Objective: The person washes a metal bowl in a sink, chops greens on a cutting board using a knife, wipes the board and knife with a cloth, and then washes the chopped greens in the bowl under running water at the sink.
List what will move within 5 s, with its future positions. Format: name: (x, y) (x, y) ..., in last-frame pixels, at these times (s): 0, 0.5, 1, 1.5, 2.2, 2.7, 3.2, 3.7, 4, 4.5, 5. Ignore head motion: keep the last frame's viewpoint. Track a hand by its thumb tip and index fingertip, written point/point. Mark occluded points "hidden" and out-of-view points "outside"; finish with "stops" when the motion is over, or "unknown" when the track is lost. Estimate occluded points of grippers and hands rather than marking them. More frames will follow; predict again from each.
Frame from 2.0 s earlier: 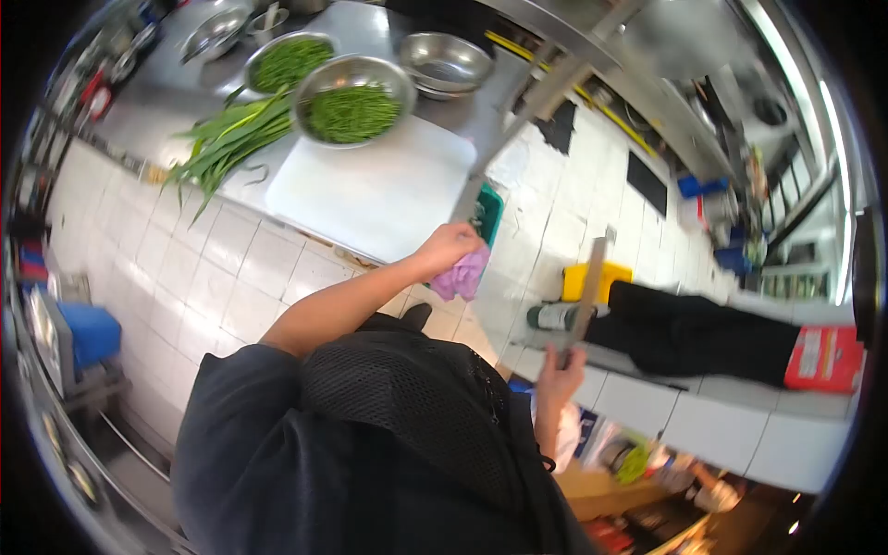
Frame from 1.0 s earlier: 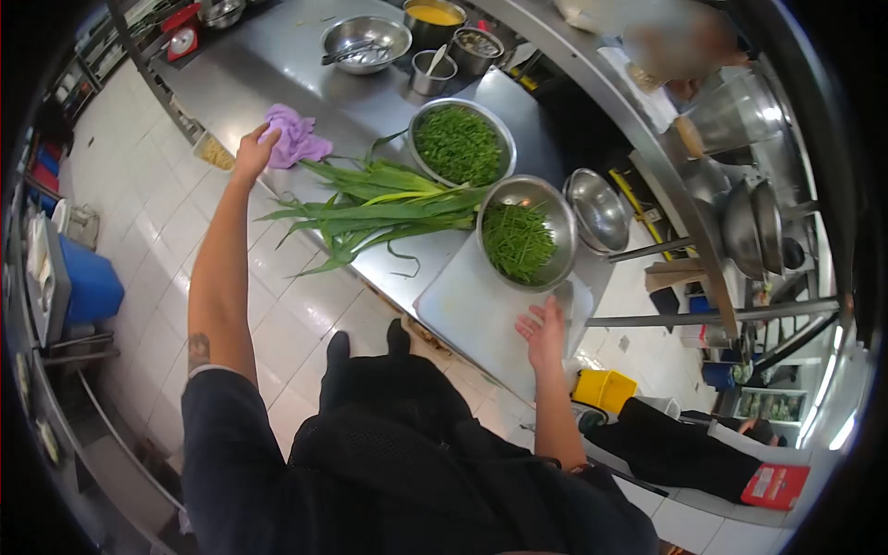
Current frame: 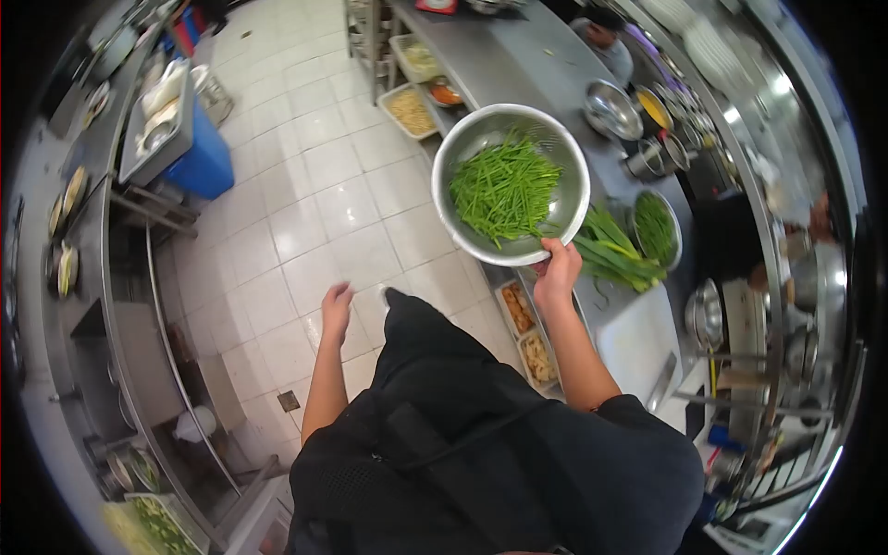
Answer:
perforated metal bowl: (509, 185) (143, 270) (96, 353) (90, 371) (89, 391) (92, 395) (95, 382) (86, 381) (101, 387) (93, 392) (96, 386)
chopped green stalks: (505, 189) (147, 273) (101, 355) (94, 370) (92, 388) (96, 397) (93, 378) (89, 380) (101, 388) (95, 398) (100, 390)
left hand: (349, 292)/(347, 286) (151, 317)/(150, 309) (113, 364)/(115, 375) (99, 376)/(107, 387) (98, 393)/(107, 404) (101, 394)/(108, 405) (82, 388)/(83, 391) (90, 402)/(90, 409) (114, 405)/(116, 407) (106, 403)/(110, 408) (109, 398)/(111, 401)
right hand: (545, 236)/(547, 231) (166, 246)/(165, 248) (96, 316)/(98, 312) (67, 377)/(67, 372) (71, 391)/(70, 389) (86, 391)/(83, 391) (92, 364)/(92, 362) (80, 359)/(82, 360) (87, 378)/(83, 380) (90, 395)/(87, 395) (94, 387)/(94, 391)

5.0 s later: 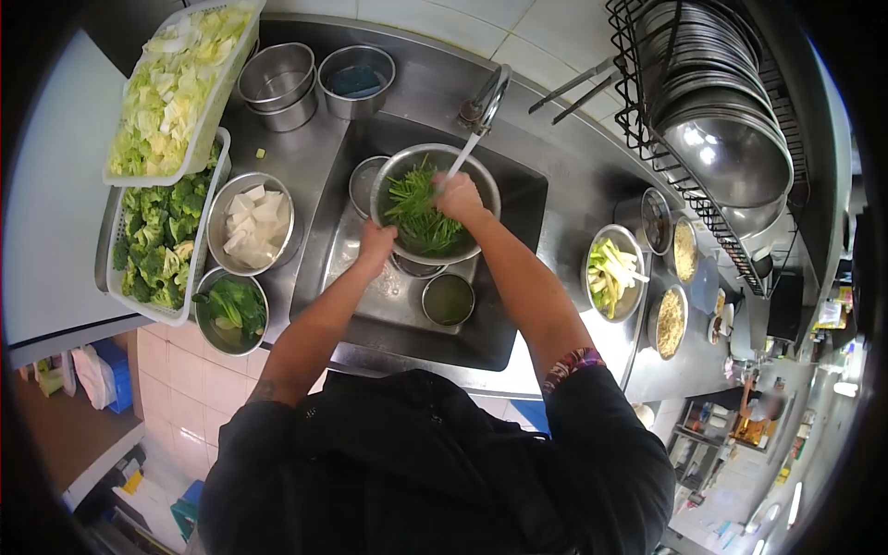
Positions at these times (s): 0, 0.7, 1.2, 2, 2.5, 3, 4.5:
chopped green stalks: (422, 208) (415, 213) (435, 194) (413, 202) (425, 212) (424, 207) (414, 207)
right hand: (435, 200)/(434, 181) (440, 189)/(433, 170) (431, 185)/(439, 163) (437, 194)/(431, 167) (441, 197)/(433, 168) (443, 204)/(423, 169) (435, 206)/(433, 181)

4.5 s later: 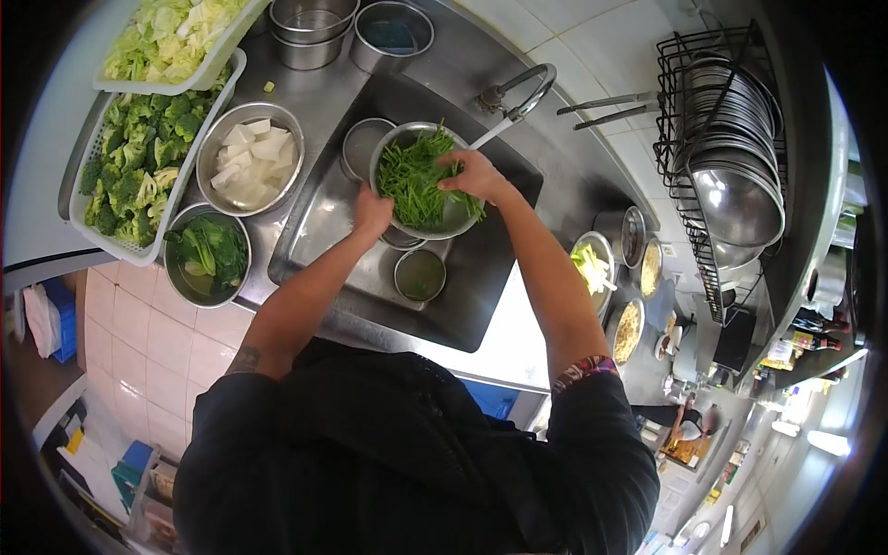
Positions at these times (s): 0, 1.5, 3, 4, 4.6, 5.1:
perforated metal bowl: (427, 180) (448, 168) (460, 186) (438, 172) (433, 164) (437, 178)
chopped green stalks: (420, 176) (427, 163) (438, 190) (425, 173) (422, 170) (432, 173)
left hand: (388, 194)/(379, 178) (400, 182)/(392, 168) (414, 193)/(411, 175) (398, 184)/(390, 169) (392, 180)/(385, 166) (397, 187)/(387, 173)
right hand: (443, 179)/(444, 154) (440, 188)/(436, 146) (439, 189)/(440, 148) (437, 181)/(442, 153) (448, 184)/(450, 146) (453, 162)/(462, 135)

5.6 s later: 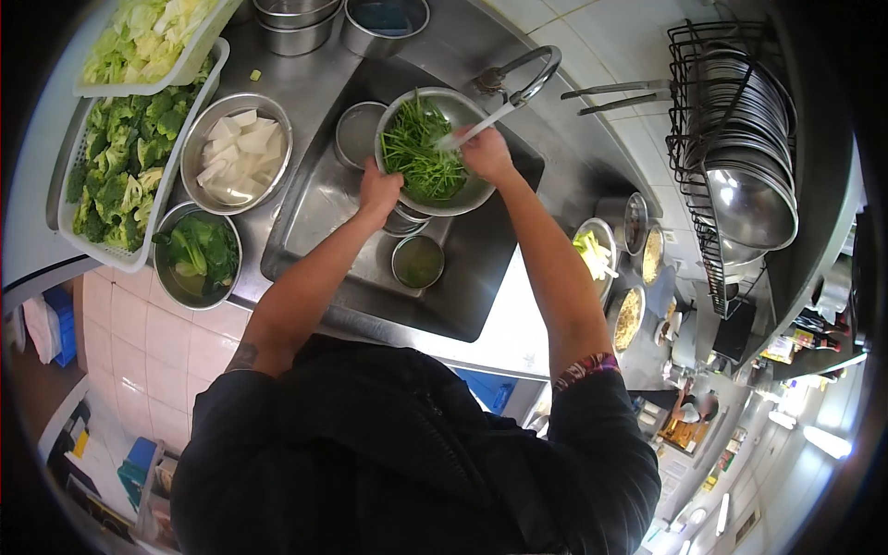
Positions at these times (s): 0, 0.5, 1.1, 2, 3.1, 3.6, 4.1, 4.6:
perforated metal bowl: (437, 151) (432, 158) (449, 168) (439, 154) (445, 156) (442, 164) (435, 161) (431, 163)
chopped green stalks: (420, 151) (430, 162) (432, 174) (423, 158) (424, 158) (430, 166) (426, 168) (420, 160)
right hand: (454, 159)/(452, 130) (464, 152)/(457, 132) (455, 147)/(448, 131) (431, 170)/(429, 128) (452, 165)/(455, 140) (436, 163)/(439, 126) (454, 154)/(442, 133) (447, 138)/(449, 118)

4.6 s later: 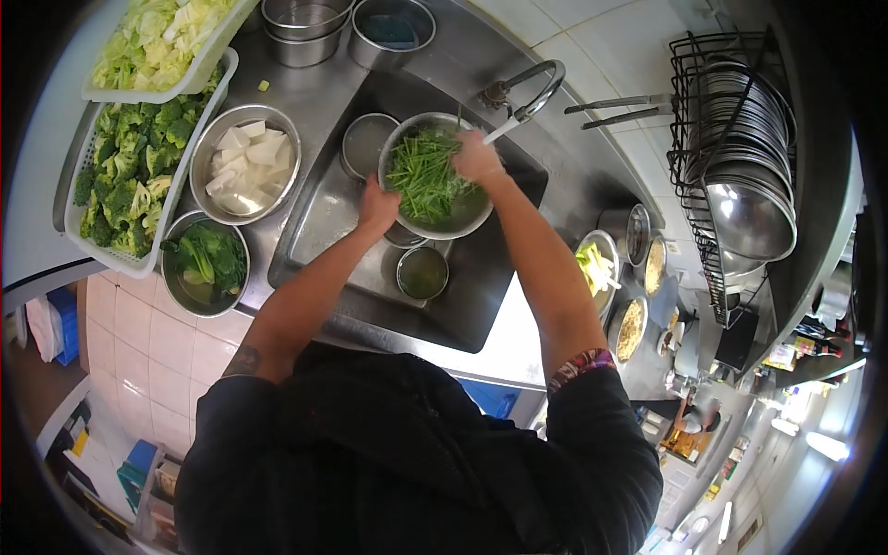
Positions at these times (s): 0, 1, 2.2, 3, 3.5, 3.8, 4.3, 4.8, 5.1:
perforated metal bowl: (437, 176) (441, 173) (450, 176) (454, 188) (449, 174) (455, 180) (436, 177) stops
chopped green stalks: (426, 173) (442, 177) (440, 179) (436, 195) (433, 177) (444, 198) (423, 179) stops
left hand: (395, 188)/(386, 171) (400, 185)/(390, 170) (404, 186)/(396, 166) (405, 190)/(399, 167) (404, 186)/(392, 166) (416, 182)/(400, 166) (397, 191)/(390, 170) stops
right hand: (452, 152)/(455, 132) (473, 165)/(465, 143) (458, 174)/(461, 144) (434, 177)/(439, 144) (461, 164)/(439, 144) (409, 171)/(388, 156) (437, 158)/(438, 136) (456, 169)/(450, 136) (449, 176)/(442, 147)

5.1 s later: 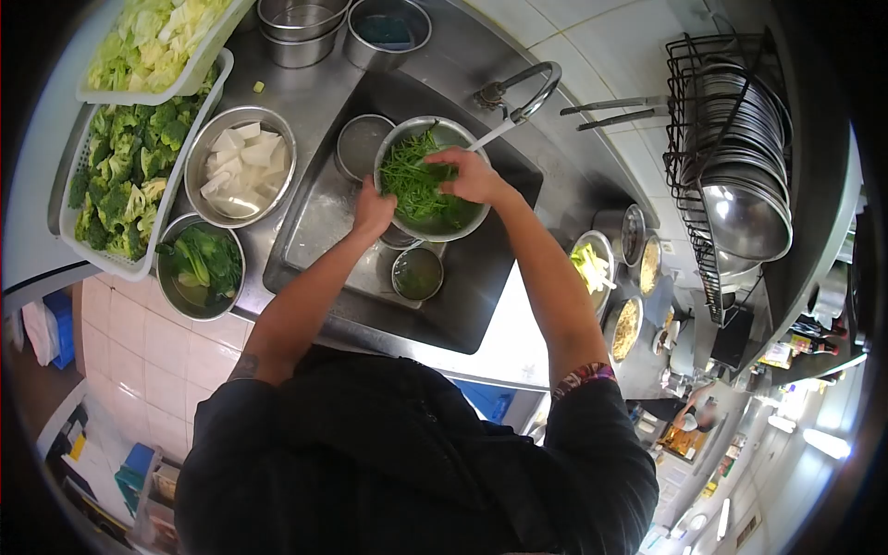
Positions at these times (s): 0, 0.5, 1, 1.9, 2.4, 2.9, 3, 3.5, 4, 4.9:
perforated metal bowl: (433, 179) (443, 179) (438, 148) (439, 144) (440, 178) (431, 178) (434, 181) (429, 181) (427, 168) (460, 177)
chopped green stalks: (420, 179) (432, 191) (425, 152) (423, 140) (422, 184) (425, 185) (429, 189) (425, 186) (421, 174) (460, 186)
left hand: (389, 190)/(381, 173) (399, 185)/(390, 169) (398, 168)/(384, 151) (398, 170)/(380, 152) (405, 195)/(391, 176) (404, 192)/(386, 180) (404, 195)/(386, 182) (400, 198)/(385, 184) (401, 196)/(382, 179) (403, 184)/(401, 176)
right hand: (444, 177)/(437, 149) (431, 207)/(423, 179) (427, 146)/(437, 112) (451, 167)/(456, 142) (437, 189)/(438, 165) (446, 158)/(451, 147) (453, 153)/(459, 146) (479, 135)/(490, 122) (441, 215)/(439, 217) (463, 219)/(474, 206)

